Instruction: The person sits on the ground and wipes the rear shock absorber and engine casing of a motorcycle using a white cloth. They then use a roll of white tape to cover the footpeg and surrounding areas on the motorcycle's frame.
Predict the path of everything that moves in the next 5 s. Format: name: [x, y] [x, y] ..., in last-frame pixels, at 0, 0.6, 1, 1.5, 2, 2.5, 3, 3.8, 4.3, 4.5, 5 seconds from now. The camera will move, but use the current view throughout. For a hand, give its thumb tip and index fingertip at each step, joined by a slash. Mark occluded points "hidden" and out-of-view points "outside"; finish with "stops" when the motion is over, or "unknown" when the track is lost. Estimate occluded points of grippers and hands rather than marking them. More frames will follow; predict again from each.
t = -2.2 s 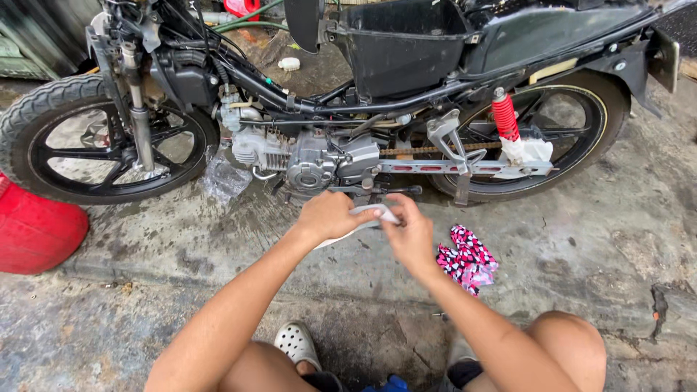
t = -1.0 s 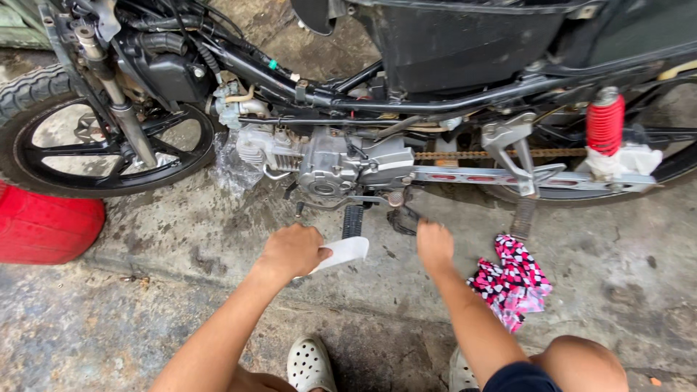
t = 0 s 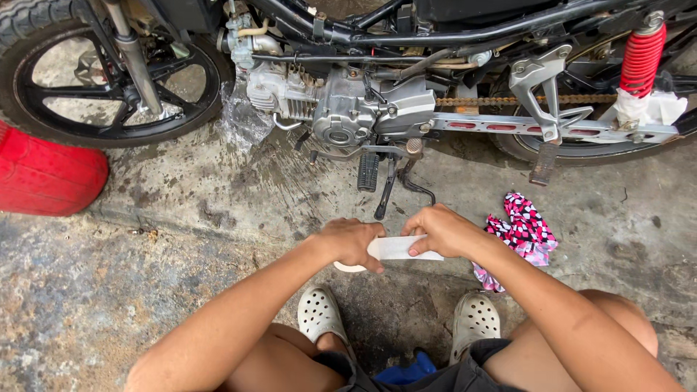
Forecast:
roll of white masking tape: [353, 259] [343, 258] [331, 257] [337, 238] [353, 226] [335, 232] [345, 258] stops
strip of white masking tape: [405, 247] [417, 242] [409, 238] [402, 232] [370, 223] [374, 182] [323, 164] [347, 145] [347, 149] stops
left hand: [381, 279]/[380, 248] [378, 265]/[374, 244] [367, 263]/[361, 244] [356, 237]/[354, 238] [363, 217]/[359, 223] [342, 251]/[351, 226] [304, 180]/[313, 167] [321, 149]/[312, 144] [323, 154]/[314, 148] [320, 155]/[302, 141] [324, 163]/[327, 156]
right hand: [414, 258]/[405, 246] [446, 248]/[434, 228] [452, 238]/[440, 212] [445, 217]/[446, 185] [371, 225]/[380, 229] [379, 164]/[380, 139] [334, 144]/[345, 126] [376, 148]/[385, 139] [373, 154]/[379, 147] [369, 156]/[376, 150] [368, 155]/[373, 148]

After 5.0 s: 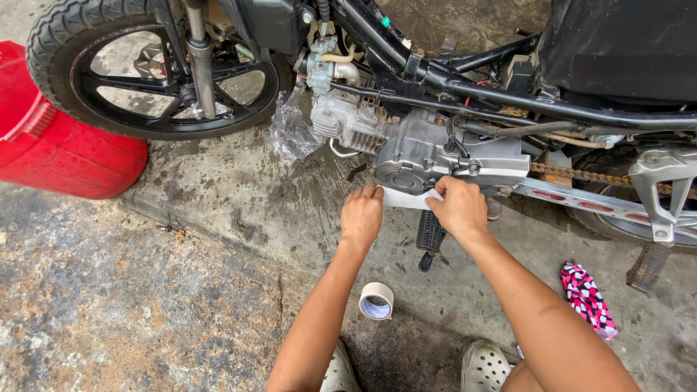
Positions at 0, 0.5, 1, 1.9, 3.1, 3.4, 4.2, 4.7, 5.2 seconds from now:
strip of white masking tape: [406, 199] [405, 199] [404, 197] [414, 196] [420, 199] stops
left hand: [378, 205]/[381, 197] [380, 195]/[386, 192] [380, 201]/[385, 193] [401, 211]/[407, 204] [415, 211]/[421, 203] [416, 213]/[422, 202] [415, 215]/[433, 203] [417, 209]/[420, 201] [418, 212]/[413, 206]
right hand: [432, 209]/[439, 202] [429, 204]/[434, 203] [429, 204]/[435, 202] [434, 198]/[439, 190] [447, 203]/[450, 202] [450, 198]/[453, 203] [468, 204]/[463, 211] [453, 208]/[450, 214] [451, 208]/[454, 213]

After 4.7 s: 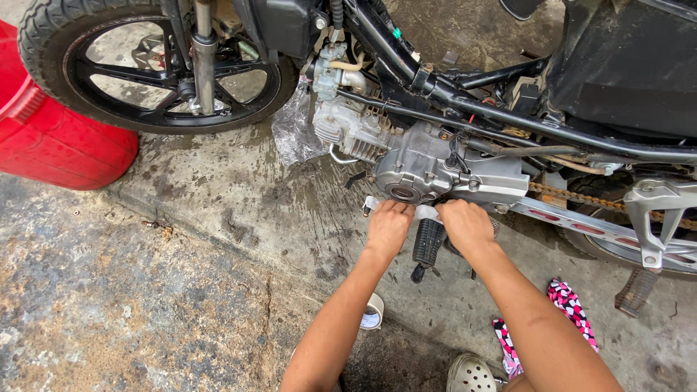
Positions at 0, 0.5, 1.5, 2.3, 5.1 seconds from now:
roll of white masking tape: [371, 313] [371, 313] [371, 313] [371, 313] [491, 232]
left hand: [414, 219]/[417, 211] [415, 221]/[410, 215] [388, 220]/[380, 206] [413, 223]/[406, 218] [501, 265]/[490, 221]
right hand: [450, 220]/[447, 226] [448, 220]/[450, 225] [452, 223]/[455, 231] [449, 223]/[443, 225] [636, 262]/[628, 252]

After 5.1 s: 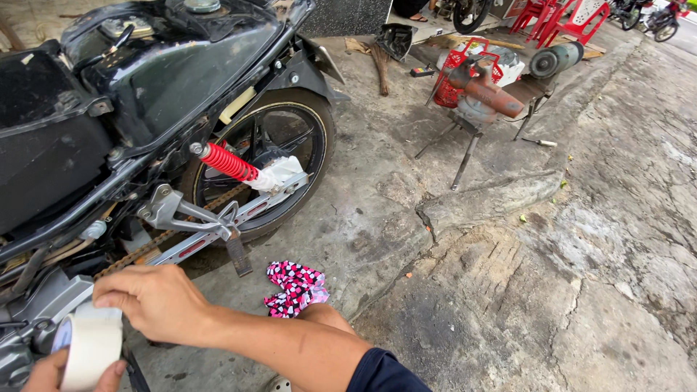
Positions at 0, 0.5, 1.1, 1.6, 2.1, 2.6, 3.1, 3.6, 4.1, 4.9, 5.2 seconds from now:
roll of white masking tape: [87, 348] outside outside outside outside stops
strip of white masking tape: [103, 314] [126, 324] outside outside outside outside outside outside outside outside outside
left hand: [116, 362]/[66, 348] outside outside outside outside outside outside outside outside outside outside
right hand: [100, 302]/[96, 299] [167, 250]/[167, 241] outside outside outside outside [89, 390]/[103, 384] [74, 371]/[91, 373] [77, 382]/[80, 381] [73, 384]/[69, 383] [67, 391]/[67, 388]

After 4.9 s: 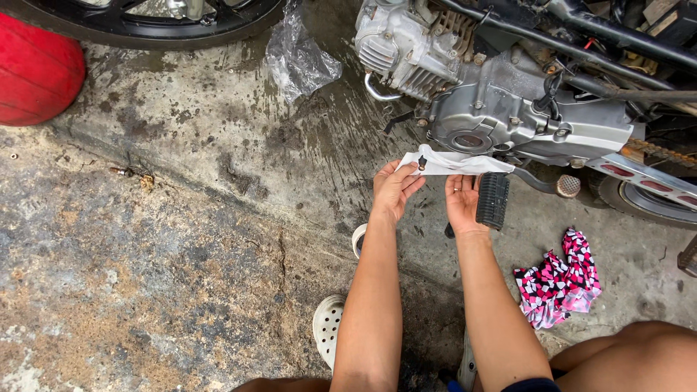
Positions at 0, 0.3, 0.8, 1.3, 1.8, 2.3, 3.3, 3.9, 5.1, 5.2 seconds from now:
roll of white masking tape: [360, 241] [360, 241] [360, 241] [360, 241] [360, 241] [360, 241] hidden hidden [461, 261] [492, 266]
strip of white masking tape: [438, 167] [441, 167] [443, 167] [447, 166] [451, 164] [452, 163] [455, 174] [451, 170] [459, 167] [459, 167]
left hand: [423, 162]/[412, 161] [424, 164]/[414, 164] [425, 165]/[415, 163] [428, 161]/[420, 157] [421, 174]/[417, 151] [448, 164]/[427, 145] [414, 159]/[420, 167] [426, 148]/[423, 137] [468, 283]/[458, 274] [502, 292]/[490, 280]
right hand: [489, 175]/[483, 170] [474, 172]/[475, 170] [473, 174]/[477, 173] [473, 180]/[481, 169] [464, 181]/[478, 167] [467, 166]/[468, 167] [476, 196]/[477, 182] [476, 221]/[475, 201] [478, 268]/[483, 235] [505, 268]/[505, 250]

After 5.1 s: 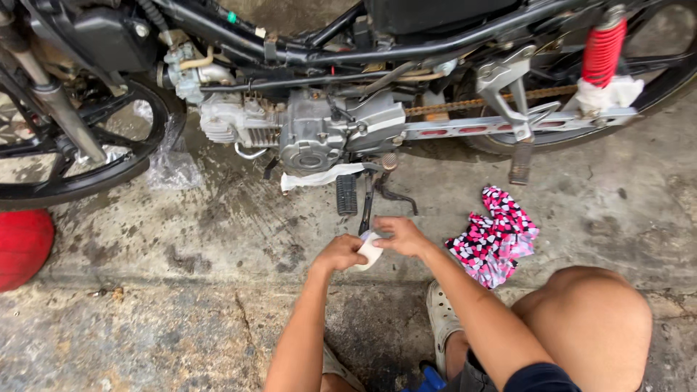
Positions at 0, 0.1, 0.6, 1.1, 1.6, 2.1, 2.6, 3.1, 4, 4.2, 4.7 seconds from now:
roll of white masking tape: [368, 252] [388, 248] [406, 239] [436, 221] [481, 239] [472, 241] [473, 246] [485, 227] [458, 239] [447, 233] [443, 228]
left hand: [369, 266]/[365, 263] [389, 261]/[383, 255] [423, 231]/[410, 215] [413, 235]/[412, 236] [425, 240]/[424, 249] [416, 230]/[418, 238] [426, 236]/[420, 246] [420, 232]/[419, 235] [408, 224]/[410, 232] [402, 219]/[401, 230] [405, 224]/[400, 226]
right hand: [371, 250]/[370, 223] [389, 241]/[387, 227] [438, 197]/[434, 193] [433, 210]/[431, 180] [431, 252]/[406, 209] [447, 240]/[434, 227] [454, 243]/[448, 232] [461, 246]/[442, 209] [441, 228]/[435, 221] [443, 223]/[444, 217] [465, 229]/[468, 221]

